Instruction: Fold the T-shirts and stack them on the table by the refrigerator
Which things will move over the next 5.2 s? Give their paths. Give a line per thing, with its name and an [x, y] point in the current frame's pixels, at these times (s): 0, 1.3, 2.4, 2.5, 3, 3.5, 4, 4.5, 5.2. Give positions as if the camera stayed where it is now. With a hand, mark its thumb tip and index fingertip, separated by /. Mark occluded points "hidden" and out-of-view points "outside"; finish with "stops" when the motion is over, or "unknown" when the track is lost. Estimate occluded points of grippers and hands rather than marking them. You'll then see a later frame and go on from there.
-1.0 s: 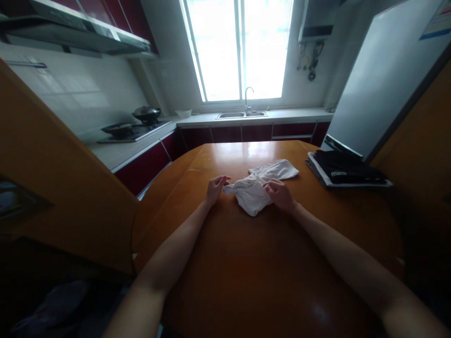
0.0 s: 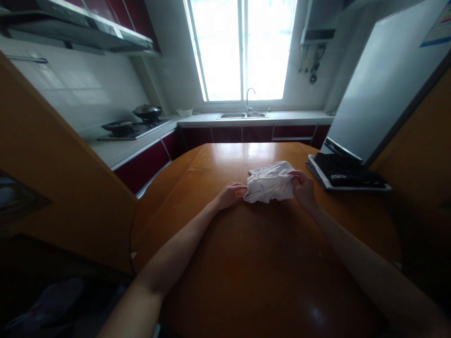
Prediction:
white T-shirt: [269, 183] [265, 191] [253, 209] [254, 185] [255, 147] [243, 199] [244, 195] [253, 240] [244, 232]
left hand: [246, 197]/[248, 188] [241, 201]/[244, 182] [213, 207]/[213, 203] unknown
right hand: [292, 178]/[288, 175] [300, 184]/[294, 184] [297, 218]/[296, 217] [282, 178]/[284, 179] [300, 141]/[296, 143] [294, 214]/[284, 207] [305, 197]/[296, 195] [311, 240]/[295, 231] [265, 185]/[266, 188]

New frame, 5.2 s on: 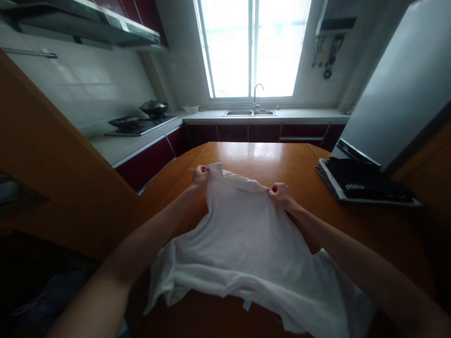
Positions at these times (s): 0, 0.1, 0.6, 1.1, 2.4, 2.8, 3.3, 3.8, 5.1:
white T-shirt: [243, 244] [247, 243] [247, 244] [252, 210] [251, 200] [252, 196] [252, 196] [255, 201] [256, 220]
left hand: [212, 170]/[212, 169] [207, 178]/[206, 174] [216, 195]/[222, 188] [221, 161]/[219, 164] [222, 147]/[218, 143] [217, 187]/[220, 182] [227, 240]/[234, 234] [213, 235]/[216, 237] [222, 288]/[228, 295]
right hand: [269, 192]/[270, 195] [276, 192]/[278, 195] [258, 191]/[260, 194] [276, 167]/[271, 160] unknown

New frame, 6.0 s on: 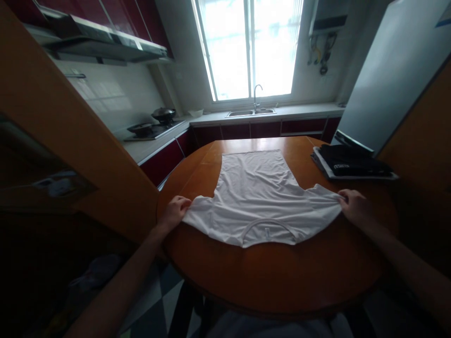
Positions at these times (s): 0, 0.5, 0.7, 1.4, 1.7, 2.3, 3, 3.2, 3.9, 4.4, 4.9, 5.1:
white T-shirt: [258, 195] [258, 196] [262, 207] [260, 219] [259, 219] [260, 212] [262, 212] [263, 216] [264, 214] [263, 213] [259, 199] [258, 196]
left hand: [188, 205]/[191, 204] [217, 237]/[222, 241] [213, 250]/[215, 256] [222, 166]/[217, 167] [228, 160]/[223, 159] [227, 155]/[225, 153] [226, 155]/[223, 154] [226, 158]/[224, 157] [242, 160]/[237, 157] [244, 156]/[240, 153] [248, 176]/[246, 168] [243, 175]/[241, 169]
right hand: [338, 199]/[337, 196] [310, 239]/[309, 243] [315, 257]/[320, 268] [293, 161]/[292, 163] [281, 157]/[285, 156] [283, 152]/[285, 151] [285, 148]/[288, 146] [286, 153]/[288, 150] [272, 155]/[279, 152] [277, 153]/[283, 150] [263, 174]/[265, 167] [269, 173]/[272, 166]

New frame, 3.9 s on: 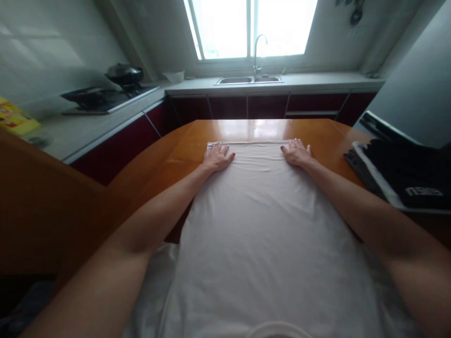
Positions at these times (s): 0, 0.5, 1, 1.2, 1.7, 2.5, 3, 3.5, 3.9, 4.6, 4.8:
white T-shirt: [264, 235] [263, 234] [259, 220] [258, 214] [262, 215] [265, 228] [266, 236] [269, 248] [261, 226] [258, 219] [258, 216]
left hand: [234, 154]/[227, 147] [238, 148]/[231, 141] [243, 184]/[241, 169] [236, 183]/[232, 169] [253, 221]/[257, 197] [251, 327]/[271, 288] outside [258, 259]/[272, 247] [281, 256]/[285, 232] stops
right hand: [280, 147]/[289, 143] [287, 145]/[295, 139] [267, 182]/[270, 168] [277, 180]/[281, 166] [284, 210]/[277, 190] [302, 317]/[284, 272] outside [304, 262]/[294, 236] [295, 256]/[287, 226] [313, 232]/[320, 212] [316, 232]/[325, 213]

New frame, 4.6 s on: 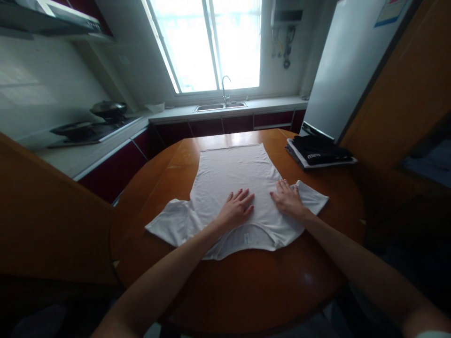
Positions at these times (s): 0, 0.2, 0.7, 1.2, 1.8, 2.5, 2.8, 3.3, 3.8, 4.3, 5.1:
white T-shirt: [237, 192] [237, 191] [235, 191] [240, 195] [241, 197] [242, 196] [244, 196] stops
left hand: [252, 207]/[254, 196] [252, 207]/[254, 196] [252, 207]/[254, 196] [240, 201]/[242, 190] [158, 216]/[152, 222] [151, 231]/[145, 227] [149, 234]/[145, 227] [149, 233]/[147, 227] [150, 231]/[148, 228] stops
right hand: [271, 192]/[275, 182] [273, 192]/[278, 183] [307, 180]/[307, 176] [296, 180]/[292, 179] [279, 190]/[275, 189] [264, 202]/[258, 201] [217, 213]/[211, 210] [190, 215]/[186, 204] [191, 214]/[186, 211] stops

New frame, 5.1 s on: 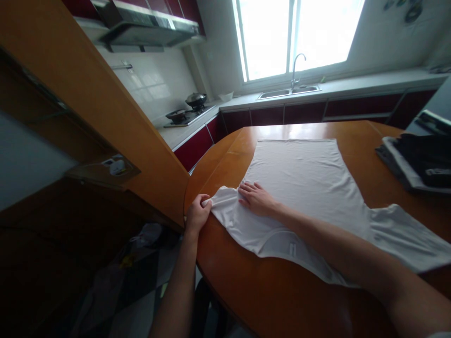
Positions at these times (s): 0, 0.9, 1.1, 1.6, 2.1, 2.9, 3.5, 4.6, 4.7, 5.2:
left hand: [210, 201]/[209, 198] [255, 212]/[259, 208] [251, 217]/[257, 216] [234, 196]/[241, 196] [225, 191]/[232, 187] [246, 206]/[252, 194] [233, 188]/[239, 184] [230, 193]/[238, 190] [232, 194]/[240, 191] [249, 208]/[256, 196]
right hand: [239, 200]/[236, 191] [250, 174]/[247, 182] [244, 184]/[245, 186] [251, 186]/[245, 186] [249, 195]/[243, 177] [258, 180]/[254, 177] [266, 210]/[265, 214] [257, 187]/[257, 188] [257, 184]/[256, 185] [258, 196]/[256, 195]

